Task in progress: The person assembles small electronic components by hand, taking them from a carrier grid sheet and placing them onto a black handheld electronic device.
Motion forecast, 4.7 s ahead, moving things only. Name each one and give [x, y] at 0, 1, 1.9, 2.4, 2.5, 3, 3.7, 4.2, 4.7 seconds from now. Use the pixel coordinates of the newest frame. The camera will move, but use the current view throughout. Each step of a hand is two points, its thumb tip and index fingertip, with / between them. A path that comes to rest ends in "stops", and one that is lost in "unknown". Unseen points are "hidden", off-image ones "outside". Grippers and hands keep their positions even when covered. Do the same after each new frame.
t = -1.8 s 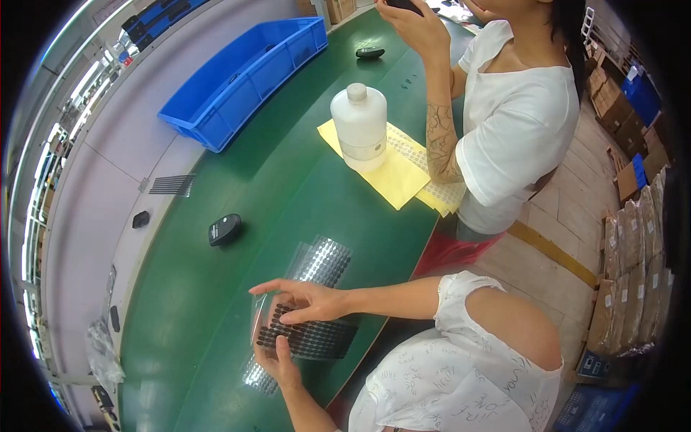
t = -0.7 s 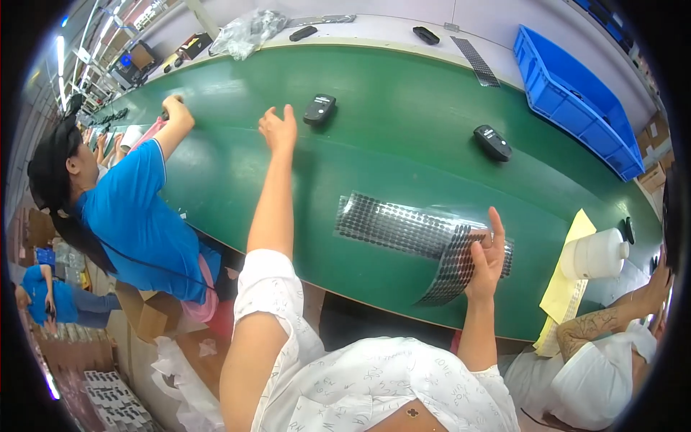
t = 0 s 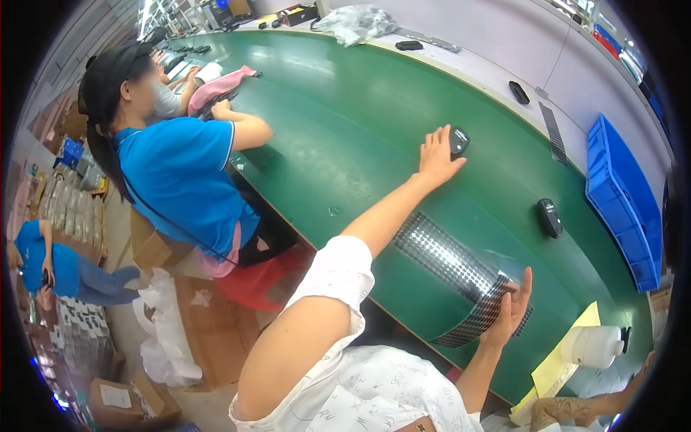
clear sheet of black adhesive pads: [491, 306] [468, 300] [467, 295] [462, 291] [462, 290] [457, 286] [453, 281] stops
left hand: [460, 157]/[446, 129] [431, 212]/[438, 203] [377, 167]/[380, 162] [312, 113]/[304, 110] [300, 113]/[293, 112] [327, 133]/[323, 125] [220, 84]/[211, 87] [209, 99]/[216, 103] [209, 98]/[217, 96]
right hand: [505, 294]/[528, 270] [484, 285]/[498, 264] [482, 279]/[494, 258] [479, 275]/[491, 254] [477, 274]/[490, 253] [472, 270]/[485, 249] [469, 262]/[480, 242] stops

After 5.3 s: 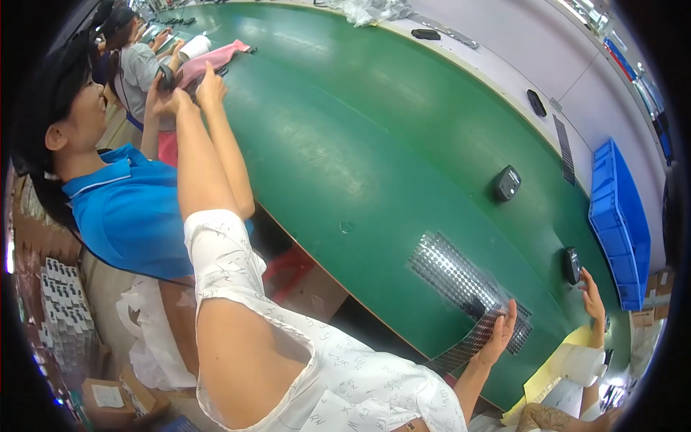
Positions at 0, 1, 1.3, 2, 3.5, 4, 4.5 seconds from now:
clear sheet of black adhesive pads: [482, 333] [485, 338] [488, 334] [484, 334] [490, 346] [487, 351] [485, 351]
black computer mouse: [166, 78] [166, 78] [166, 78] [182, 122] [414, 337] [412, 344] [415, 343]
left hand: [196, 87]/[199, 85] [154, 108]/[164, 108] [166, 101]/[184, 102] [172, 94]/[180, 100] [434, 370]/[465, 342] [446, 377]/[477, 354] [450, 376]/[480, 351]
right hand: [498, 317]/[512, 298] [503, 321]/[514, 300] [505, 321]/[516, 300] [502, 317]/[512, 296] [499, 350]/[510, 329] [487, 351]/[496, 345] [484, 348]/[494, 347]

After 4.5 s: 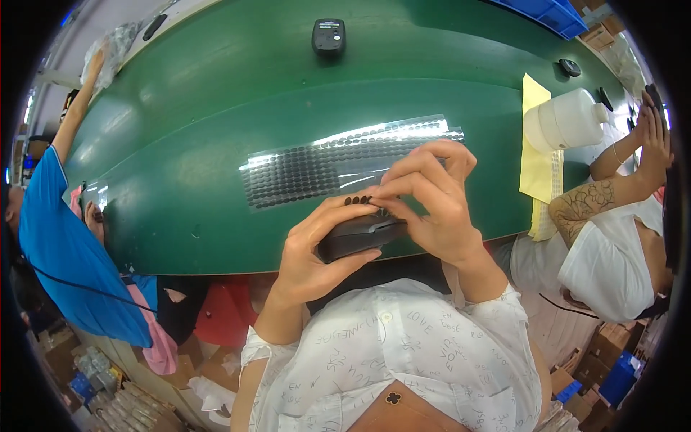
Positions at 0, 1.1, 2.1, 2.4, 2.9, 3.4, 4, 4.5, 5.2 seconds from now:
clear sheet of black adhesive pads: [378, 203] [381, 223] [374, 230] [374, 230] [373, 231] [373, 232] [373, 207] [361, 203] [371, 202]
black computer mouse: [362, 235] [359, 207] [360, 201] [359, 201] [358, 201] [356, 199] [347, 218] [355, 240] [353, 233]
left hand: [374, 253]/[370, 209] [364, 204]/[359, 184] [364, 201]/[357, 185] [364, 201]/[357, 185] [362, 204]/[353, 185] [359, 202]/[353, 185] [357, 228]/[343, 192] [361, 258]/[358, 219] [356, 247]/[350, 210]
right hand: [378, 199]/[381, 191] [363, 181]/[370, 176] [355, 180]/[362, 177] [354, 179]/[361, 176] [353, 181]/[360, 175] [354, 180]/[355, 163] [370, 175]/[374, 162] [371, 209]/[362, 202] [367, 201]/[361, 192]

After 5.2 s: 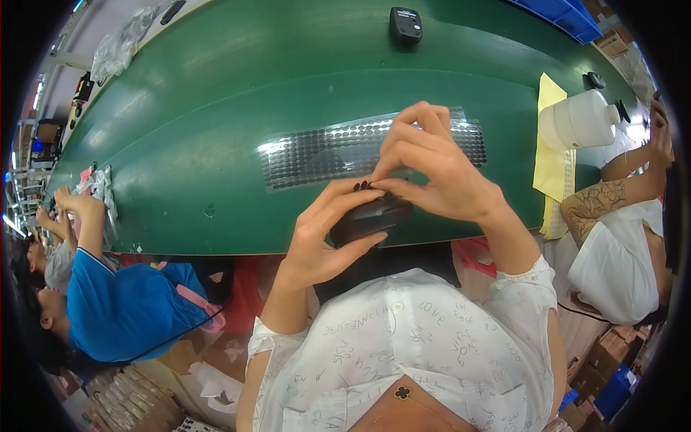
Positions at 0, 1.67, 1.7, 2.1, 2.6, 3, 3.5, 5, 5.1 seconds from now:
clear sheet of black adhesive pads: [394, 184] [391, 162] [391, 162] [391, 166] [388, 165] [383, 154] [379, 155] [383, 182] [386, 182]
black computer mouse: [370, 220] [361, 187] [361, 187] [360, 189] [356, 185] [359, 181] [286, 178] [369, 227] [370, 227]
left hand: [375, 230]/[372, 190] [379, 192]/[360, 163] [379, 192]/[360, 163] [379, 191]/[360, 164] [371, 186]/[355, 161] [365, 180]/[347, 149] [274, 187]/[264, 167] [368, 236]/[372, 200] [364, 235]/[372, 201]
right hand: [389, 183]/[385, 172] [359, 177]/[366, 174] [359, 177]/[366, 174] [358, 178]/[366, 171] [352, 171]/[357, 162] [397, 155]/[388, 141] [403, 157]/[390, 126] [377, 191]/[379, 183] [381, 191]/[379, 182]

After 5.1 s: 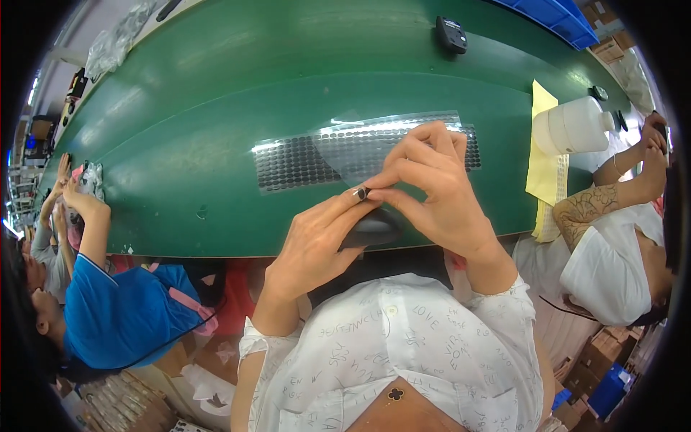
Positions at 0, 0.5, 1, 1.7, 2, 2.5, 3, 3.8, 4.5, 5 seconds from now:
clear sheet of black adhesive pads: [387, 184] [387, 194] [392, 217] [390, 219] [390, 219] [390, 226] [391, 228] [391, 231] [383, 203] [388, 202]
black computer mouse: [369, 229] [365, 231] [358, 202] [360, 203] [360, 203] [356, 203] [357, 211] [361, 213] [373, 234] [373, 232]
left hand: [363, 236]/[371, 202] [374, 237]/[376, 201] [369, 195]/[359, 168] [375, 196]/[359, 166] [375, 195]/[359, 166] [368, 196]/[354, 168] [370, 206]/[359, 178] [376, 208]/[363, 180] [385, 245]/[387, 209] [381, 243]/[383, 210]
right hand: [381, 193]/[380, 184] [377, 196]/[381, 186] [378, 176]/[382, 170] [370, 174]/[378, 167] [369, 175]/[375, 168] [359, 171]/[363, 161] [361, 173]/[364, 164] [366, 174]/[370, 176] [380, 198]/[375, 186] [381, 203]/[386, 196]

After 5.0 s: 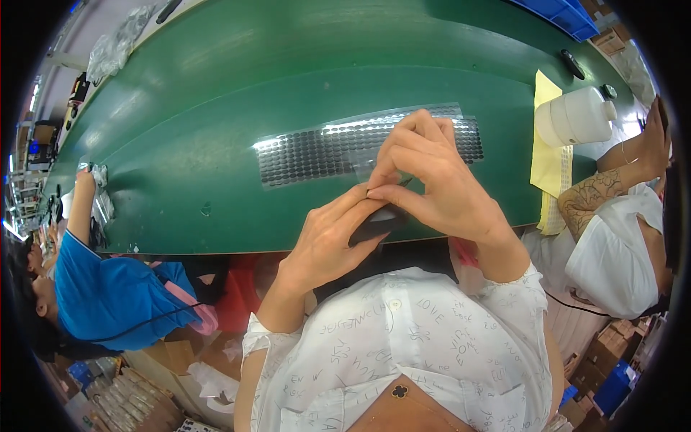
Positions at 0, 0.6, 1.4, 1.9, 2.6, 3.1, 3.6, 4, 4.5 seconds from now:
clear sheet of black adhesive pads: [389, 189] [394, 192] [367, 148] [361, 137] [356, 139] [359, 137] [391, 167] [386, 83] [341, 114]
black computer mouse: [375, 221] [370, 202] [363, 182] [356, 180] [354, 181] [360, 179] [360, 139] [371, 32] [366, 10]
left hand: [383, 232]/[384, 199] [384, 206]/[366, 172] [375, 184]/[360, 164] [371, 175]/[352, 157] [367, 173]/[349, 157] [371, 175]/[351, 158] [365, 114]/[350, 98] [371, 24]/[342, 35] [186, 158]/[167, 155]
right hand: [382, 191]/[386, 183] [400, 172]/[404, 165] [364, 173]/[368, 167] [351, 179]/[359, 174] [349, 184]/[360, 179] [351, 177]/[360, 164] [407, 141]/[392, 123] [389, 79]/[381, 71] [366, 130]/[357, 108]

